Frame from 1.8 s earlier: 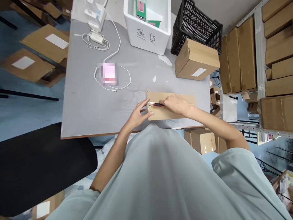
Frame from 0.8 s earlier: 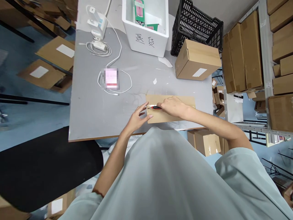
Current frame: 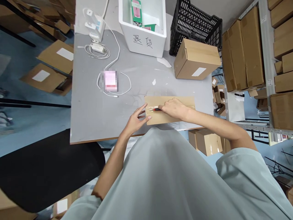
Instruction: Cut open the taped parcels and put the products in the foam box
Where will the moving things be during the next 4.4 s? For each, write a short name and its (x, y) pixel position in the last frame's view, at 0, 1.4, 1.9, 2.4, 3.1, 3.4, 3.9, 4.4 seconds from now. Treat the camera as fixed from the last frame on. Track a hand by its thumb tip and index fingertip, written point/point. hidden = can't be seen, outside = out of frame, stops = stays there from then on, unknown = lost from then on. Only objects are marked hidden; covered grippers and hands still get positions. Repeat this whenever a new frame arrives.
brown cardboard parcel: (170, 110) (169, 107) (164, 110) (172, 112) (177, 112) stops
red and black utility knife: (157, 109) (191, 108) (195, 103) (193, 100) (174, 123) (167, 126) (164, 126) (161, 133)
left hand: (151, 116)/(147, 103) (162, 106)/(152, 95) (137, 103)/(131, 97) (154, 104)/(154, 102) (159, 106)/(158, 102) (158, 106)/(158, 102) (158, 107)/(159, 102) (157, 104)/(158, 99)
right hand: (166, 108)/(162, 108) (187, 107)/(187, 112) (191, 104)/(190, 109) (193, 105)/(195, 102) (173, 128)/(174, 118) (166, 133)/(166, 120) (163, 134)/(165, 121) (166, 145)/(164, 131)

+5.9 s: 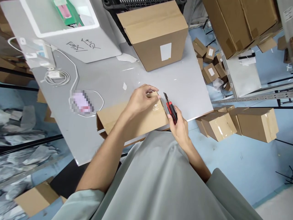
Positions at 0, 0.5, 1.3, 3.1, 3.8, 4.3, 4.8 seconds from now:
brown cardboard parcel: (133, 119) (132, 120) (134, 122) (128, 119) (117, 120) (116, 122) (119, 117)
red and black utility knife: (171, 109) (168, 114) (185, 118) hidden (183, 107) stops
left hand: (160, 96)/(158, 92) (159, 97)/(158, 93) (144, 96)/(143, 87) unknown
right hand: (170, 116)/(171, 107) (170, 123)/(169, 111) (182, 124)/(184, 118) (153, 109)/(159, 101) (138, 96)/(139, 95) (129, 85)/(134, 89) (141, 120)/(134, 108)

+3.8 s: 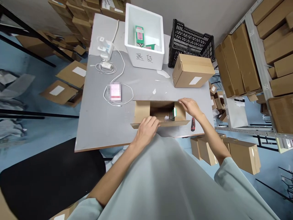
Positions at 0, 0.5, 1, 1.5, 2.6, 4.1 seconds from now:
brown cardboard parcel: (160, 114) (160, 114) (160, 113) (163, 116) (172, 108) (167, 117)
green and pink product box: (174, 112) (174, 112) hidden hidden (180, 109) (156, 114)
left hand: (157, 124)/(161, 124) (155, 131)/(158, 137) (167, 118)/(168, 117) (163, 120)/(166, 116) (178, 114)/(178, 106) (154, 94)/(153, 95)
right hand: (179, 102)/(177, 102) (176, 93)/(176, 97) (171, 120)/(168, 110) (177, 123)/(174, 110) (190, 115)/(187, 106) (160, 127)/(157, 125)

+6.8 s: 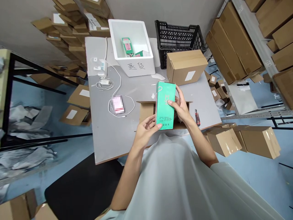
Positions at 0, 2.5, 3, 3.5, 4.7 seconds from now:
brown cardboard parcel: (165, 116) (164, 116) (87, 158) hidden hidden
green and pink product box: (165, 106) (123, 48) stops
left hand: (162, 123)/(159, 115) (134, 118)/(142, 118) (24, 209)/(62, 177) unknown
right hand: (167, 98)/(172, 83) (186, 117)/(183, 117) (145, 127)/(145, 128) outside (204, 62)/(203, 62)

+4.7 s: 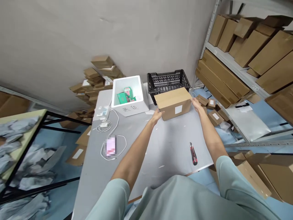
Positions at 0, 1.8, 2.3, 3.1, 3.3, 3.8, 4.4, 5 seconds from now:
brown cardboard parcel with white label: (174, 103) (153, 150) (150, 157) (153, 151) (152, 153) (155, 152) (155, 152) (153, 159)
right hand: (190, 97)/(190, 97) (177, 159)/(174, 156) (166, 151)/(169, 151) (169, 164)/(170, 159) (171, 162)/(172, 155) (172, 156)/(174, 149) (172, 166)/(173, 160) (170, 151)/(175, 157)

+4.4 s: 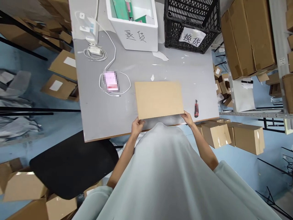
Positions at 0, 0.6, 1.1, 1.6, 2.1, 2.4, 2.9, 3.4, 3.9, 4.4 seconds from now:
brown cardboard parcel with white label: (159, 100) (161, 103) (163, 102) (178, 93) (164, 95) (165, 96) (162, 95) (160, 98) (148, 92) (151, 103)
left hand: (146, 119)/(145, 115) (139, 105)/(139, 106) (134, 101)/(138, 104) (157, 96)/(159, 100) (146, 95)/(144, 95) (148, 95)/(146, 95) (150, 113)/(148, 109) (148, 113)/(145, 111) (125, 105)/(130, 108) (126, 114)/(136, 109)
right hand: (179, 112)/(178, 109) (186, 96)/(186, 104) (185, 97)/(186, 100) (201, 97)/(200, 89) (186, 94)/(181, 93) (187, 95)/(182, 95) (177, 114)/(180, 110) (174, 115)/(175, 112) (156, 77)/(162, 66) (173, 86)/(175, 86)

